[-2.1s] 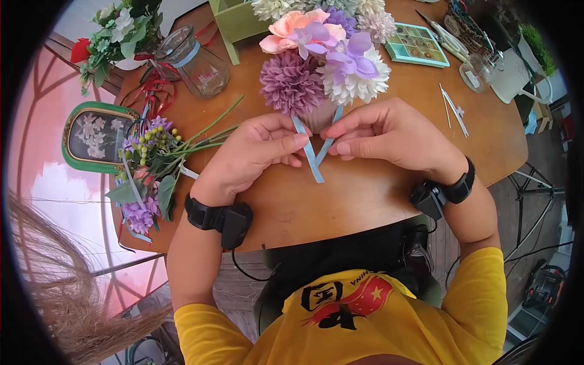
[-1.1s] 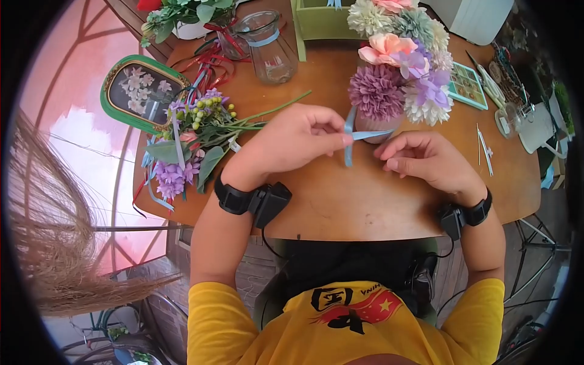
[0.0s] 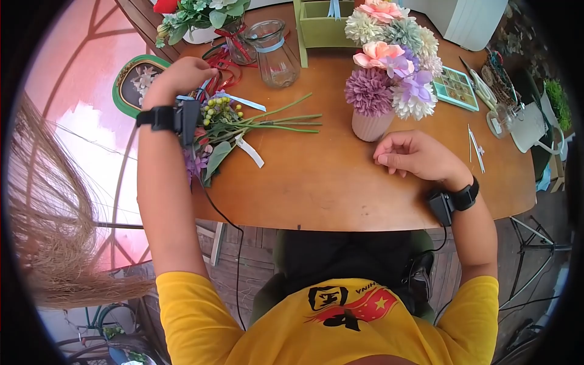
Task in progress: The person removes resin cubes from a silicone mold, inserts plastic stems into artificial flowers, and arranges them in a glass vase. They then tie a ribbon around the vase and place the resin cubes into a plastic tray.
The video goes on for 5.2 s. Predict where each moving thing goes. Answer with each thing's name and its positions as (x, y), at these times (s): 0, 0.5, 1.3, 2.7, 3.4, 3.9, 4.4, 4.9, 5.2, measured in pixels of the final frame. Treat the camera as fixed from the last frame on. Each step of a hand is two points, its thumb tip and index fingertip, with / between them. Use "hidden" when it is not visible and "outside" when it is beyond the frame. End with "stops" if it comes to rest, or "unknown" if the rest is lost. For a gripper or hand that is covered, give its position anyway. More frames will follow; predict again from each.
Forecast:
brown ribbon: hidden (207, 70) (256, 11) (231, 93) (231, 93) hidden hidden hidden hidden
red ribbon with white lettering: (222, 73) (222, 73) (222, 73) (204, 59) (252, 34) (370, 115) (325, 111) (314, 106) (321, 114)
red ribbon: hidden hidden hidden (201, 71) (197, 106) (383, 188) (324, 148) (192, 81) (196, 92)
left hand: (214, 72)/(205, 71) (209, 57)/(202, 61) (236, 54)/(243, 30) (192, 54)/(186, 53) (174, 16)/(175, 1) (327, 152)/(346, 118) (273, 98)/(267, 83) (166, 42)/(160, 45) (169, 65)/(166, 55)
right hand: (383, 162)/(379, 162) (383, 166)/(378, 165) (384, 169)/(379, 167) (384, 171)/(378, 168) (384, 171)/(378, 168) (390, 184)/(365, 149) (397, 163)/(394, 182) (391, 161)/(391, 178) (390, 169)/(391, 181)

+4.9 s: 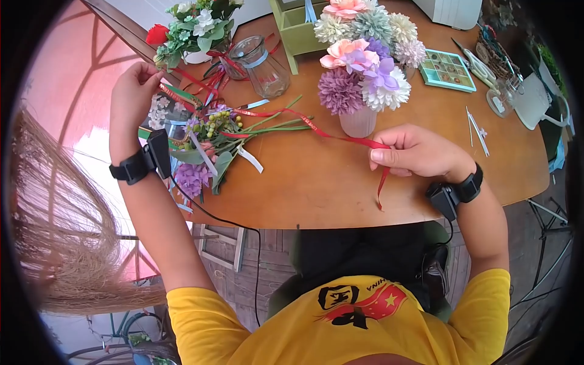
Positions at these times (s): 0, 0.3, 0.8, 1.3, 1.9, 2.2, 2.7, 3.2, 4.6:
red ribbon with white lettering: (292, 113) (302, 119) (308, 148) (360, 89) (363, 38) (393, 129) (389, 137) (297, 149) (291, 159)
red ribbon: (187, 105) (194, 112) (210, 103) stops
left hand: (161, 73)/(157, 76) (169, 90)/(164, 82) (297, 148)/(297, 137) (281, 89)/(288, 111) (316, 40)/(328, 58) (332, 71)/(346, 79) (342, 76)/(351, 72) (326, 106)/(331, 109) (312, 106)/(319, 101)
right hand: (371, 155)/(375, 172) (371, 164)/(377, 176) (380, 185)/(374, 192) (461, 108)/(431, 129) (424, 68)/(403, 69) (404, 84)/(398, 97) (399, 91)/(394, 106) (402, 110)/(401, 114) (408, 127)/(423, 131)

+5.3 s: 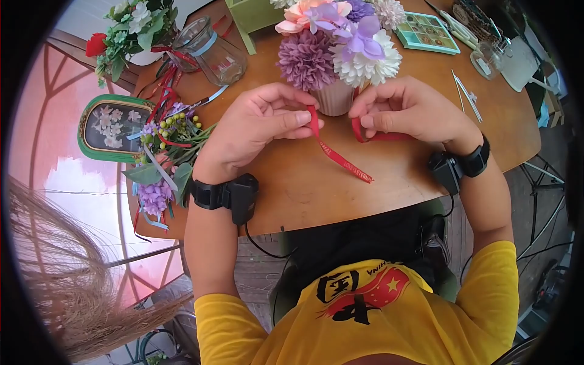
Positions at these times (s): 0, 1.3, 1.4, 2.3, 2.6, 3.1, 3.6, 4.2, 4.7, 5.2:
red ribbon with white lettering: (319, 137) (336, 131) (337, 131) (341, 121) (341, 123) (339, 123) (345, 122) (344, 116) (346, 108) (342, 101)
left hand: (304, 115)/(311, 100) (329, 137)/(330, 125) (329, 136)/(328, 126) (328, 136)/(328, 130) (329, 138)/(329, 128) (327, 138)/(328, 127) (323, 127)/(323, 122) (325, 124)/(326, 116) (325, 124)/(326, 116) (309, 113)/(308, 104)
right hand: (369, 125)/(350, 118) (362, 130)/(352, 126) (364, 148)/(360, 145) (354, 120)/(339, 115) (357, 105)/(347, 104) (360, 116)/(347, 105) (372, 109)/(357, 111) (370, 91)/(374, 96) (374, 69)/(371, 73) (385, 59)/(375, 64)

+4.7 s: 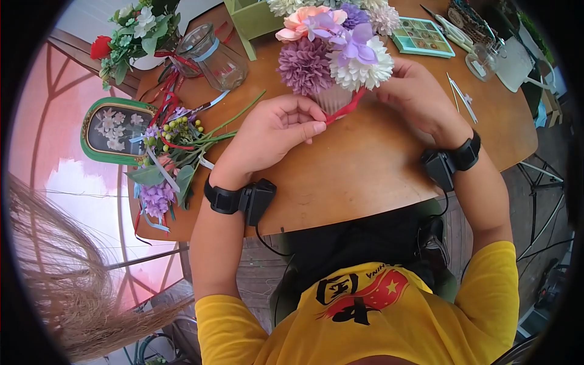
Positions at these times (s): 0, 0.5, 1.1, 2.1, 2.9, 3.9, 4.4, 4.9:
red ribbon with white lettering: (343, 111) (339, 105) (332, 107) (336, 104) (339, 102) (341, 108) (335, 110) (333, 109)
left hand: (323, 127)/(323, 119) (308, 117)/(306, 109) (294, 106)/(294, 100) (303, 110)/(298, 102) (305, 117)/(308, 115) (324, 124)/(331, 114) (327, 122)/(327, 106) (331, 123)/(329, 102)
right hand: (369, 74)/(367, 78) (379, 64)/(370, 69) (365, 108)/(364, 107) (367, 106)/(362, 101) (368, 128)/(366, 122) (356, 110)/(347, 102) (350, 120)/(339, 111) (345, 122)/(339, 115)

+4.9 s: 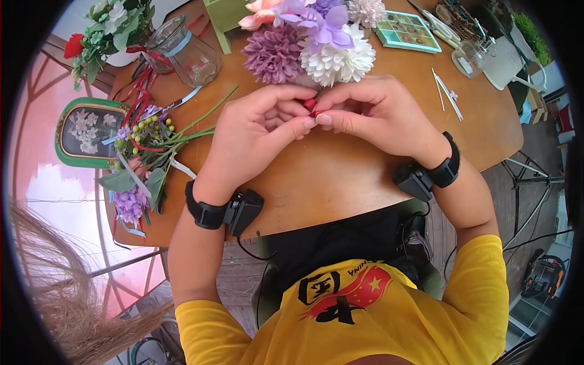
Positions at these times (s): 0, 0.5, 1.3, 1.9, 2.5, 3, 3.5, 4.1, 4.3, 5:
red ribbon with white lettering: (311, 106) (312, 112) (320, 111) (316, 113) (316, 110) (317, 111) (322, 107) (323, 105) (325, 103) (318, 99)
left hand: (308, 121)/(307, 98) (310, 125)/(304, 110) (307, 123)/(303, 110) (312, 125)/(306, 115) (303, 117)/(306, 106) (305, 116)/(307, 107) (305, 115)/(304, 104) (308, 116)/(309, 106) (308, 111)/(306, 100) (292, 107)/(296, 95)
right hand: (324, 120)/(318, 112) (326, 114)/(320, 108) (327, 120)/(313, 106) (329, 113)/(318, 105) (330, 110)/(330, 99) (331, 111)/(328, 95) (325, 122)/(351, 117) (328, 115)/(346, 111) (334, 116)/(345, 108) (344, 101)/(353, 94)

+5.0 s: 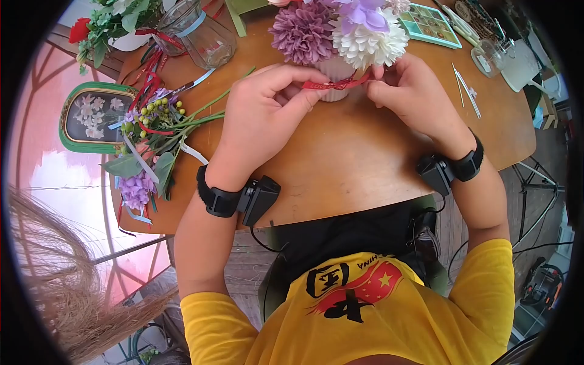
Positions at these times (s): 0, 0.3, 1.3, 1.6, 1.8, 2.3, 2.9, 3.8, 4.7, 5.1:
left hand: (314, 91)/(319, 79) (313, 88)/(311, 81) (305, 80)/(304, 73) (318, 99)/(312, 76) (321, 98)/(313, 80) (312, 85)/(308, 79) (297, 71)/(295, 75) (282, 63)/(283, 67) (325, 83)/(310, 75) (324, 89)/(310, 78)
right hand: (368, 89)/(378, 82) (370, 83)/(383, 79) (374, 78)/(390, 74) (365, 91)/(367, 84) (360, 94)/(357, 77) (352, 79)/(355, 73) (364, 76)/(361, 70) (373, 81)/(364, 75) (352, 77)/(353, 77) (354, 76)/(351, 74)

